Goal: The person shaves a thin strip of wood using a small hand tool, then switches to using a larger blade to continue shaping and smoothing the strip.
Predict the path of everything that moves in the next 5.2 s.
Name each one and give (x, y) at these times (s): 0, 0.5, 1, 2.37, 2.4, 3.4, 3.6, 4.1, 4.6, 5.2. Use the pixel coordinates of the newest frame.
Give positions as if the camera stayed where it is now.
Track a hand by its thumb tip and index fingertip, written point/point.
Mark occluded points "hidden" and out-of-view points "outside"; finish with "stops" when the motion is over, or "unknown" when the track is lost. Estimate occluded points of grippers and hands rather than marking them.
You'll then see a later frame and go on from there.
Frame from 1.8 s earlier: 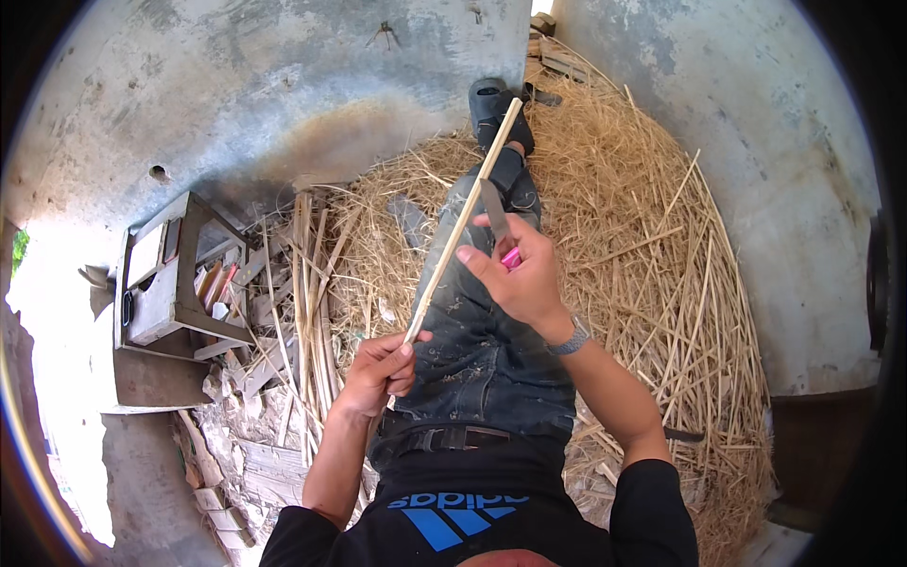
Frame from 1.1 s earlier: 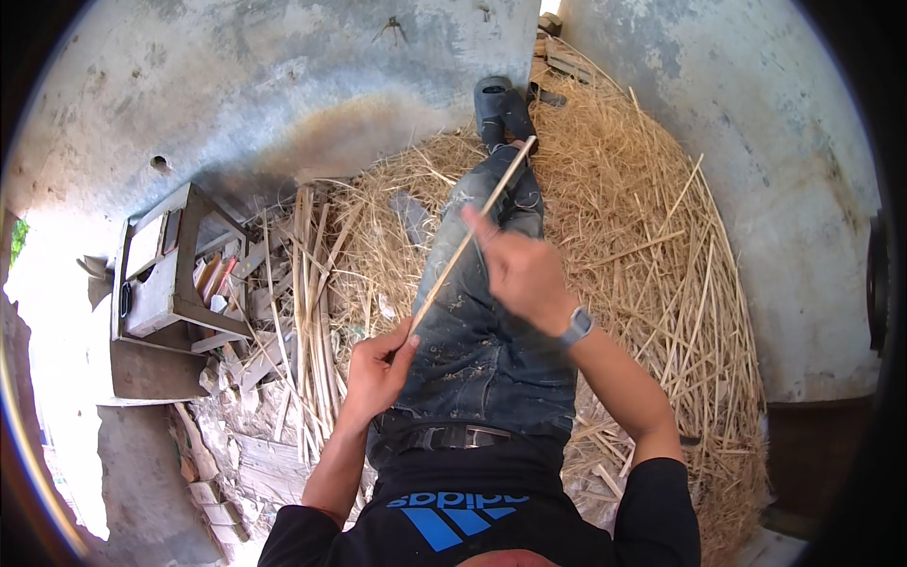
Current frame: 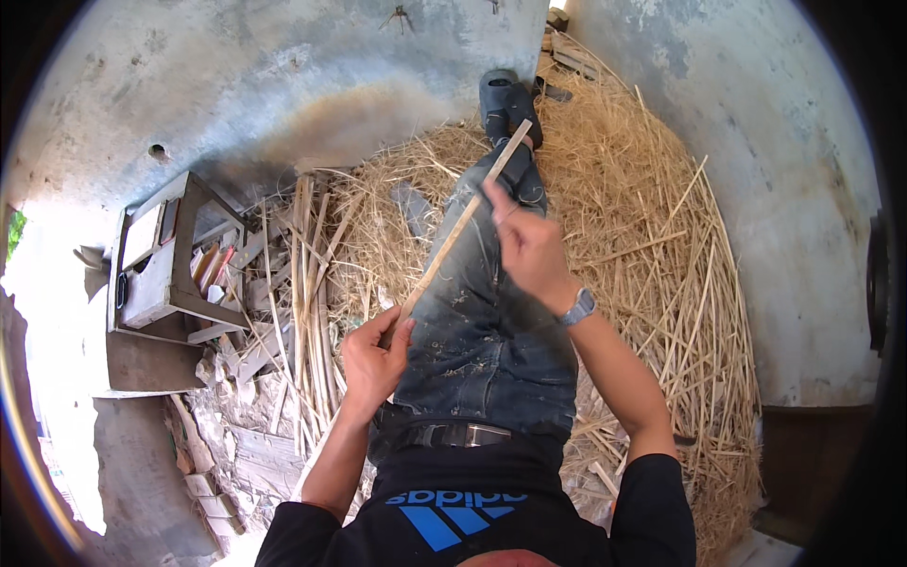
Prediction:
thin pale wood strip: (419, 288) (414, 296) (418, 299) (428, 290) (429, 290) (436, 295) (440, 293) (439, 295) (439, 286) (436, 288)
small pink-handled knife: (507, 227) (475, 252) (473, 260) (537, 209) (528, 214) (470, 291) (521, 198) (464, 295) (507, 250) (572, 203)
left hand: (409, 323)/(405, 312) (401, 321)/(397, 320) (407, 320)/(402, 318) (417, 320)/(411, 322) (417, 320)/(411, 321) (417, 317)/(421, 300) (419, 315)/(425, 300) (420, 318)/(428, 308) (417, 313)/(426, 300) (409, 326)/(414, 313)
right hand: (498, 223)/(482, 194) (489, 241)/(458, 218) (475, 260)/(454, 229) (497, 222)/(538, 158) (493, 225)/(535, 159) (489, 273)/(450, 241) (518, 221)/(501, 176) (474, 287)/(436, 259) (483, 261)/(485, 207) (530, 194)/(534, 178)

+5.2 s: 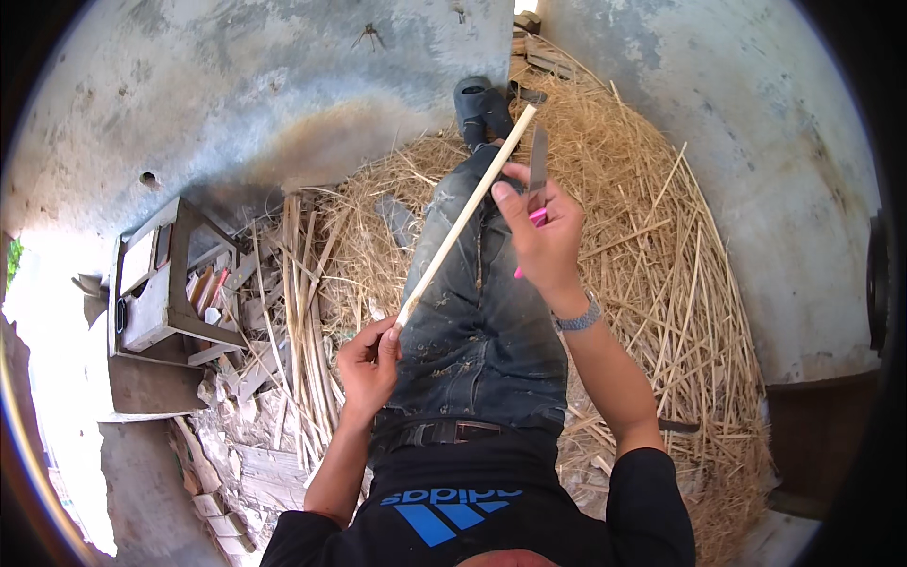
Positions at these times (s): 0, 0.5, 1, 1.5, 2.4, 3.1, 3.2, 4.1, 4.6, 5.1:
thin pale wood strip: (418, 292) (417, 291) (425, 300) (410, 303) (394, 312) (388, 303) (390, 301) (396, 301) (406, 283) (416, 289)
small pink-handled knife: (537, 198) (594, 163) (573, 168) (554, 160) (525, 193) (463, 246) (499, 186) (480, 217) (526, 231) (528, 189)
left hand: (394, 330)/(398, 317) (391, 335)/(395, 326) (394, 341)/(391, 340) (393, 339)/(388, 332) (387, 331)/(380, 333) (387, 317)/(378, 319) (389, 318)/(381, 321) (395, 316)/(387, 311) (396, 312)/(387, 308) (403, 321)/(394, 316)
right hand: (495, 193)/(499, 178) (561, 142)/(557, 140) (535, 158)/(541, 138) (556, 163)/(551, 125) (525, 197)/(520, 162) (473, 243)/(452, 215) (499, 198)/(485, 165) (483, 232)/(463, 196) (506, 223)/(507, 206) (491, 187)/(497, 191)

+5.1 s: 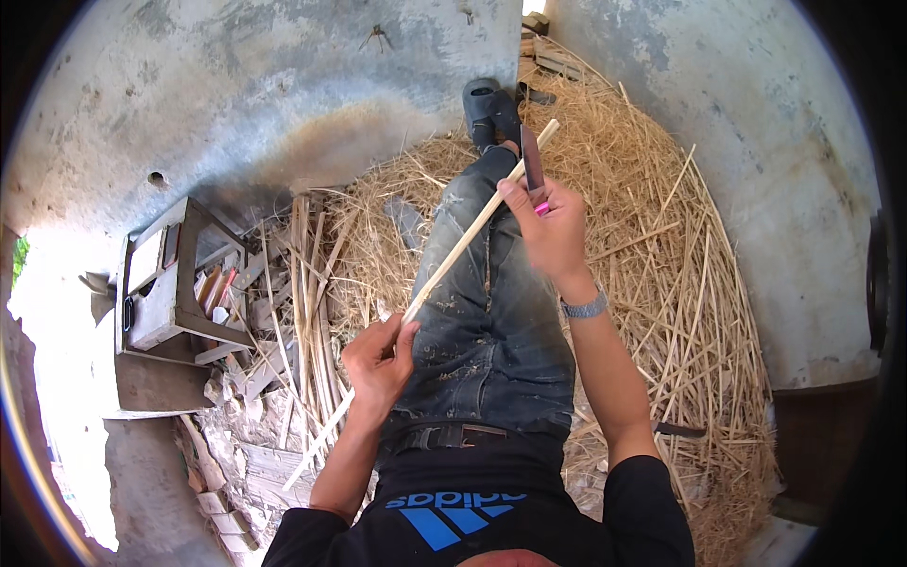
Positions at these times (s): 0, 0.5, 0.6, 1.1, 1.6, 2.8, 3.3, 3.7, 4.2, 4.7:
thin pale wood strip: (424, 292) (424, 293) (421, 293) (419, 296) (421, 296) (379, 280) (444, 276) (467, 271) (489, 259) (499, 248)
small pink-handled knife: (537, 191) (526, 185) (502, 200) (514, 174) (463, 261) (439, 356) (496, 251) (542, 218) (607, 196) (648, 186)
left hand: (410, 324)/(402, 318) (409, 324)/(400, 324) (408, 323)/(398, 327) (405, 323)/(399, 325) (419, 320)/(413, 315) (385, 293)/(378, 292) (432, 296)/(441, 301) (418, 316)/(426, 320) (361, 345)/(364, 350) (303, 355)/(307, 354)
right hand: (500, 189)/(506, 194) (519, 189)/(522, 207) (506, 201)/(513, 221) (486, 207)/(484, 208) (457, 246)/(465, 259) (437, 350)/(446, 348) (461, 260)/(472, 243) (511, 212)/(506, 216) (584, 176)/(575, 175) (636, 159)/(630, 155)

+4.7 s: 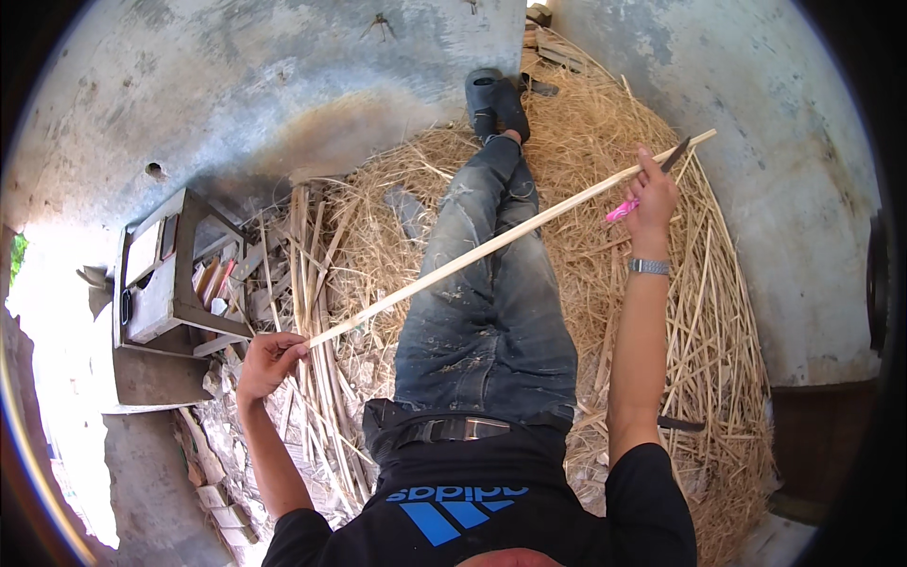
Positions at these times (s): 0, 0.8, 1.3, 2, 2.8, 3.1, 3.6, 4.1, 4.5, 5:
thin pale wood strip: (503, 238) (525, 249) (482, 191) (255, 118) outside (480, 28) (524, 53) (565, 42) outside outside
small pink-handled knife: (652, 179) (620, 197) (610, 315) (584, 379) (584, 379) hidden hidden hidden hidden hidden
long dark machete: (673, 422) (673, 422) (673, 422) (680, 423) (707, 316) (791, 182) (660, 29) (578, 3) outside (601, 7)
left hand: (303, 347)/(307, 346) (428, 330)/(431, 330) (399, 287)/(403, 283) (222, 83)/(225, 80) outside (492, 30)/(483, 18) (534, 92)/(530, 84) (543, 104)/(541, 90) unknown
right hand: (641, 151)/(634, 147) (610, 170)/(595, 173) (617, 312)/(611, 316) (650, 414)/(659, 423) (667, 358)/(659, 363) (763, 248)/(758, 248) (654, 114)/(649, 109) (545, 46)/(554, 45) (536, 54)/(544, 48) (605, 30)/(613, 19)

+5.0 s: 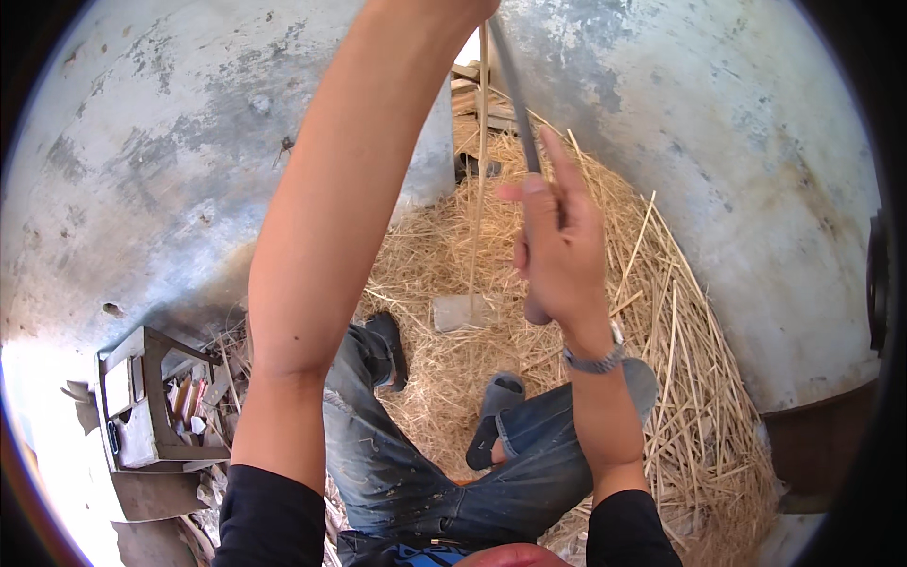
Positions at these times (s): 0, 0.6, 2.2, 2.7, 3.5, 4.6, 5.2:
thin pale wood strip: (483, 120) (501, 120) (440, 124) (463, 119) (492, 117) (476, 133) (445, 144)
long dark machete: (524, 128) (672, 152) (548, 221) (526, 243) (538, 226) (522, 274) (509, 264)
right hand: (526, 185)/(541, 145) (651, 266)/(649, 195) (590, 292)/(549, 298) (568, 308)/(533, 316) (589, 320)/(544, 329) (570, 359)/(531, 369) (539, 318)/(506, 336)

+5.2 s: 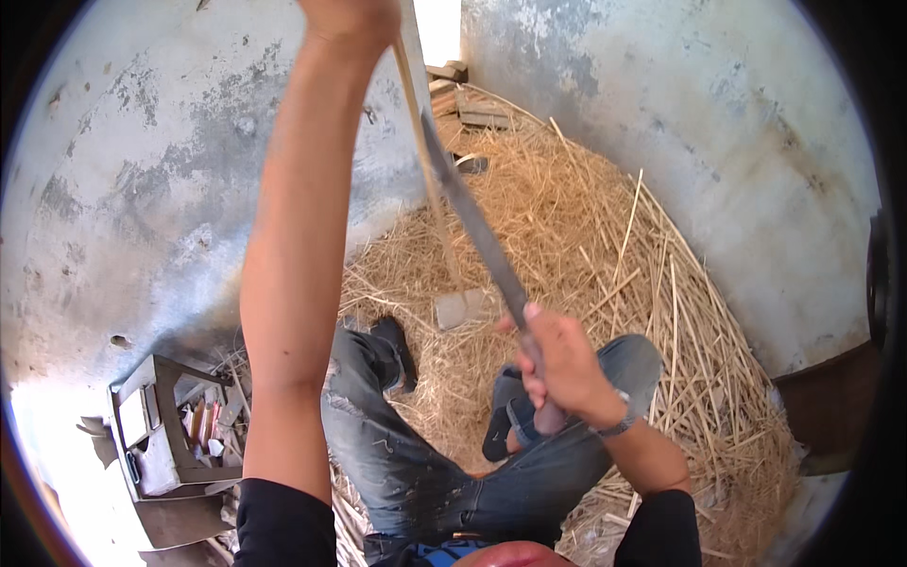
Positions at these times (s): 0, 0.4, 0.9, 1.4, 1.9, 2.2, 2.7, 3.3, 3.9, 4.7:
thin pale wood strip: (421, 145) (397, 147) (387, 144) (354, 143) (338, 138) (350, 146) (390, 132) (433, 134) (436, 141) (449, 144)
long dark machete: (488, 248) (444, 261) (429, 231) (444, 258) (406, 237) (564, 139) (571, 145) (487, 226) (502, 215) (510, 244)
right hand: (534, 301)/(504, 323) (482, 319)/(479, 329) (451, 269)/(449, 286) (462, 294)/(455, 312) (458, 297)/(444, 314) (560, 244)/(506, 251) (584, 228)/(527, 250) (535, 266)/(501, 300) (562, 260)/(524, 288) (547, 274)/(525, 305)

